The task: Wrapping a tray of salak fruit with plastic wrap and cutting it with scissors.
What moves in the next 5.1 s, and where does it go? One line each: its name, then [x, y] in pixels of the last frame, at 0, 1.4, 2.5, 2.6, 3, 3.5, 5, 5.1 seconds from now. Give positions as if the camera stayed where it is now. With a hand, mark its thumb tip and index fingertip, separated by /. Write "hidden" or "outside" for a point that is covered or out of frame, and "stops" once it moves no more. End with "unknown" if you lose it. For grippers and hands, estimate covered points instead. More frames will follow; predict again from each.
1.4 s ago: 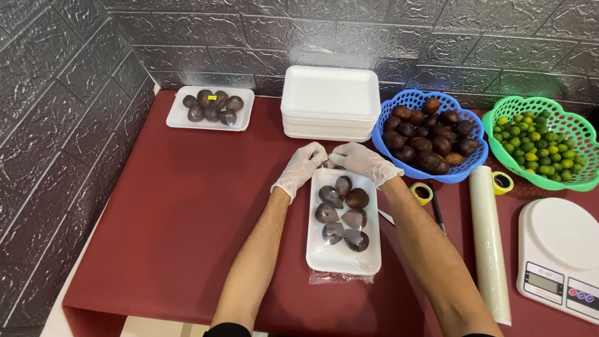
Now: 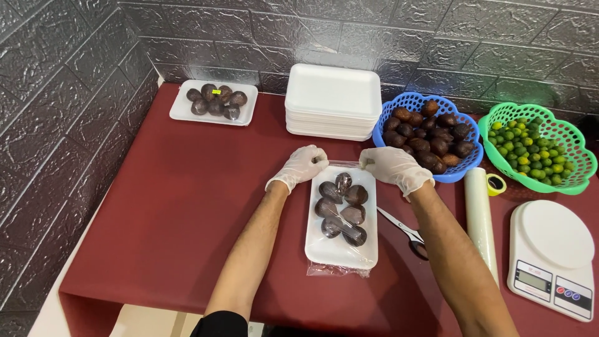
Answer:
left hand: [326, 165]/[325, 165] [321, 157]/[324, 157] [317, 153]/[319, 153] [316, 154]/[318, 155] [317, 158]/[319, 158] [318, 162]/[319, 162] [316, 172]/[317, 173] [315, 171]/[315, 174]
right hand: [366, 167]/[362, 166] [370, 165]/[365, 163] [371, 161]/[368, 154] [371, 163]/[367, 155] [372, 173]/[360, 170] [367, 180]/[361, 178] [363, 176]/[358, 177] [363, 176]/[357, 177]

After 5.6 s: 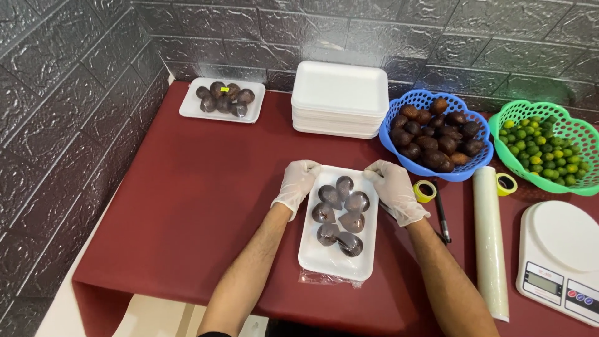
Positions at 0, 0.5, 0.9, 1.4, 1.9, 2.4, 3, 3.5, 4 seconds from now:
left hand: [318, 166]/[321, 167] [321, 168]/[324, 170] [319, 170]/[320, 173] [319, 167]/[320, 171] [315, 170]/[316, 171] [305, 175]/[309, 176] [362, 191]/[374, 190] [363, 193]/[361, 194] [346, 192]/[337, 178]
right hand: [366, 173]/[365, 172] [371, 174]/[367, 171] [374, 178]/[368, 170] [374, 180]/[371, 171] [379, 188]/[379, 177] [379, 219]/[378, 203] [386, 232]/[383, 216] [393, 215]/[391, 209] [387, 214]/[389, 206]

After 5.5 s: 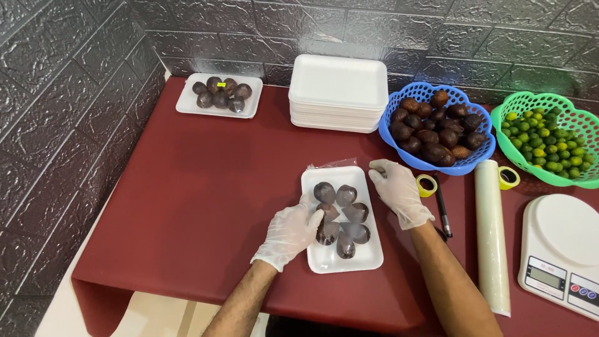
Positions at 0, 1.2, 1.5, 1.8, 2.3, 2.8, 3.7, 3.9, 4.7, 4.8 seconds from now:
left hand: [326, 211]/[310, 215] [320, 161]/[325, 164] [321, 160]/[324, 165] [322, 162]/[323, 163] [322, 157]/[323, 161] [326, 155]/[328, 158] [324, 165]/[322, 169] [318, 168]/[314, 170] [311, 168]/[316, 168] [313, 167]/[317, 165]
right hand: [372, 173]/[371, 166] [354, 151]/[350, 153] [344, 159]/[341, 154] [337, 170]/[335, 167] [338, 167]/[338, 166] [336, 161]/[336, 160] [342, 159]/[348, 163] [346, 161]/[349, 162] [358, 160]/[353, 160] [361, 160]/[355, 160]

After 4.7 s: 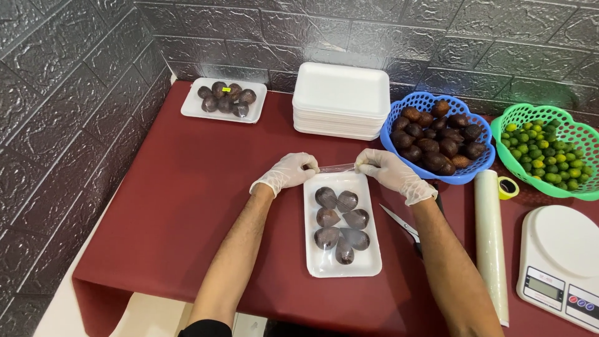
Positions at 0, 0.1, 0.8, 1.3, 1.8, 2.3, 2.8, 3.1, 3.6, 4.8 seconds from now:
left hand: [313, 174]/[317, 175] [314, 173]/[319, 172] [312, 170]/[319, 166] [312, 172]/[318, 168] [311, 170]/[317, 169] [310, 168]/[315, 167] [309, 170]/[315, 167] [308, 171]/[314, 168] [309, 169]/[313, 160] [317, 184]/[318, 179]
right hand: [360, 168]/[354, 167] [362, 167]/[356, 167] [360, 168]/[355, 163] [357, 169]/[351, 166] [359, 167]/[355, 163] [360, 162]/[354, 161] [356, 160]/[352, 161] [355, 165]/[352, 160] [356, 172]/[349, 172] [367, 180]/[355, 179]

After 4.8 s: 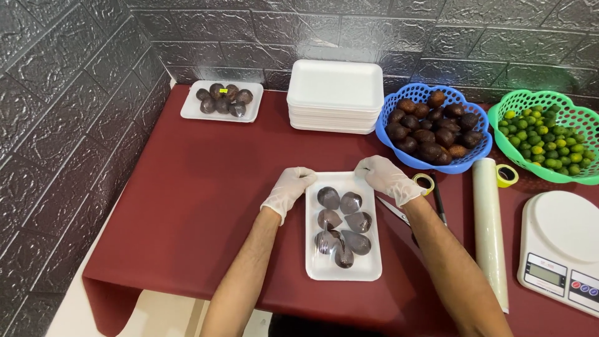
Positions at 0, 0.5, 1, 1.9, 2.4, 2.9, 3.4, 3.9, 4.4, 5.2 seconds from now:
left hand: [315, 178]/[316, 174] [312, 177]/[314, 175] [312, 177]/[316, 178] [314, 176]/[311, 180] [313, 176]/[310, 178] [313, 177]/[311, 180] [314, 170]/[317, 159] [327, 168]/[337, 171] [315, 168]/[310, 188] [320, 165]/[316, 186]
right hand: [363, 172]/[352, 171] [358, 173]/[358, 175] [362, 173]/[367, 179] [365, 175]/[366, 178] [367, 174]/[365, 176] [367, 178]/[365, 179] [374, 173]/[375, 167] [377, 241]/[377, 232] [389, 219]/[386, 210] [397, 231]/[403, 209]

